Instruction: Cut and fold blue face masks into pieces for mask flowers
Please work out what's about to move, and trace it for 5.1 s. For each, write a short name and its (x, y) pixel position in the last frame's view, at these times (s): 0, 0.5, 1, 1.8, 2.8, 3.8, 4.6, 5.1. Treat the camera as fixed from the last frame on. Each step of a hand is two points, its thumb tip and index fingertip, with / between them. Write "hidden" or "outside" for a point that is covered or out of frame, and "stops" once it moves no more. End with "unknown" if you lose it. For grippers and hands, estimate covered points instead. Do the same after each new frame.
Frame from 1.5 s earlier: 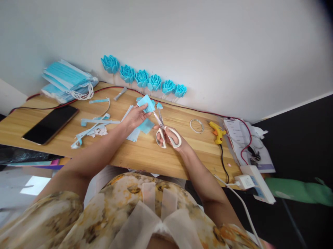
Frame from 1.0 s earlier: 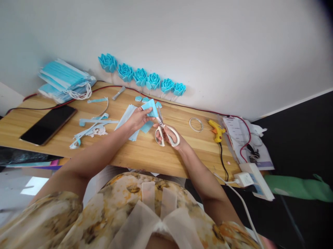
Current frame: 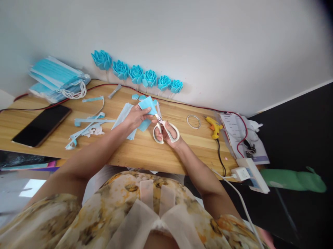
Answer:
left hand: (155, 108)/(151, 106) (154, 108)/(150, 106) (152, 105)/(149, 106) (151, 104)/(147, 105) (154, 110)/(152, 111) (151, 107)/(150, 109) (149, 102)/(146, 106) (152, 107)/(151, 108)

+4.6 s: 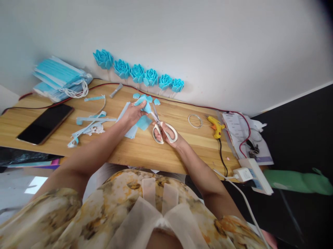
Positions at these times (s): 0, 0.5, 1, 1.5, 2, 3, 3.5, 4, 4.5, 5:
blue mask fabric square: (144, 104) (148, 107) (148, 108) (148, 107) (148, 107) (150, 110) stops
left hand: (150, 101)/(147, 105) (153, 106)/(152, 107) (154, 105)/(153, 109) (151, 102)/(151, 107) (151, 102)/(151, 107) (156, 109)/(154, 112) (158, 112)/(154, 114) (158, 112)/(155, 114) (155, 108)/(153, 112) (154, 107)/(152, 111)

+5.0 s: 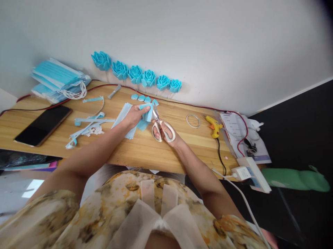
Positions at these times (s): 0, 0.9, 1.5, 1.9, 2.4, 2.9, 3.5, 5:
white-handled scissors: (158, 122) (158, 121) (158, 121) (160, 122) (159, 122) (159, 122) (159, 121) (174, 120)
blue mask fabric square: (147, 112) (149, 113) (148, 114) (148, 116) (147, 115) (147, 115) (147, 116) (153, 120)
left hand: (152, 107)/(150, 111) (154, 110)/(150, 111) (152, 107)/(151, 109) (155, 111)/(151, 113) (154, 109)/(150, 111) (153, 107)/(150, 110) (154, 109)/(151, 111) (159, 114)/(155, 115)

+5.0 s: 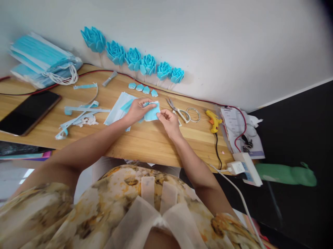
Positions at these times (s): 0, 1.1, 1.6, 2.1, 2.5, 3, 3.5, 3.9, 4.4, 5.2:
blue mask fabric square: (152, 111) (157, 113) (157, 112) (167, 106) (165, 108) (142, 119) stops
white mask fabric piece: hidden hidden (151, 103) (150, 103) (150, 102) (155, 111) (158, 111) (156, 111) (157, 113) (158, 110)
left hand: (158, 105)/(154, 107) (161, 107)/(156, 113) (158, 104)/(154, 110) unknown
right hand: (155, 113)/(157, 116) (162, 109)/(162, 111) (164, 109)/(163, 114) (175, 105)/(176, 101) (168, 110)/(166, 107) (160, 111)/(161, 116) (162, 110)/(163, 114) (159, 111)/(162, 105) (162, 111)/(162, 114) (165, 108)/(166, 113)

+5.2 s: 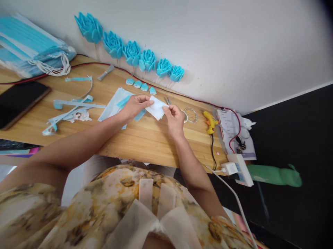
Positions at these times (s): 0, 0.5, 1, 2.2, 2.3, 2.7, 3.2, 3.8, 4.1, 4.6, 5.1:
white-handled scissors: (172, 106) (172, 106) (172, 106) (172, 106) (172, 106) (173, 109) (169, 106) (156, 127) (146, 140) (147, 147) (146, 141)
white mask fabric piece: (157, 108) (153, 109) (154, 110) (151, 118) (151, 119) (151, 124) stops
left hand: (156, 101)/(153, 104) (155, 101)/(152, 104) (155, 102)/(152, 106) (158, 109)/(151, 110) (158, 111)/(152, 112) (160, 115)/(157, 116) (161, 108)/(161, 106) (145, 130)/(155, 121) (132, 140)/(144, 134) (135, 150)/(143, 144) (135, 138)/(142, 139)
right hand: (163, 107)/(164, 112) (167, 104)/(164, 108) (163, 107)/(164, 109) (153, 117)/(157, 120) (164, 109)/(164, 113) (177, 111)/(175, 110) (168, 107)/(170, 106) (151, 129)/(153, 126) (161, 132)/(155, 132) (160, 130)/(152, 133) (162, 121)/(152, 123)

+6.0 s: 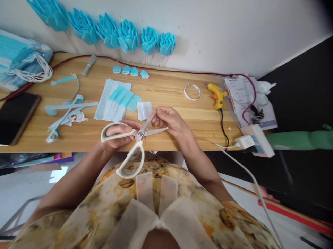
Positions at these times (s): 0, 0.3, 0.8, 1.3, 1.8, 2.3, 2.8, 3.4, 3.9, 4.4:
white-handled scissors: (139, 136) (137, 137) (132, 141) (133, 136) (133, 139) (132, 139) (133, 137) (134, 135) (134, 135) (132, 137)
left hand: (132, 131)/(142, 132) (129, 129)/(140, 133) (126, 132)/(138, 138) (125, 127)/(136, 133) (125, 129)/(136, 135) (125, 128)/(135, 134) (126, 128)/(132, 137) (127, 127)/(134, 133) stops
right hand: (155, 109)/(151, 117) (156, 113)/(150, 119) (157, 119)/(149, 123) (156, 116)/(148, 116) (157, 113)/(152, 119) (157, 117)/(151, 121) (156, 118)/(149, 120) (155, 111)/(149, 116) (157, 113)/(150, 117) (157, 116)/(150, 121)

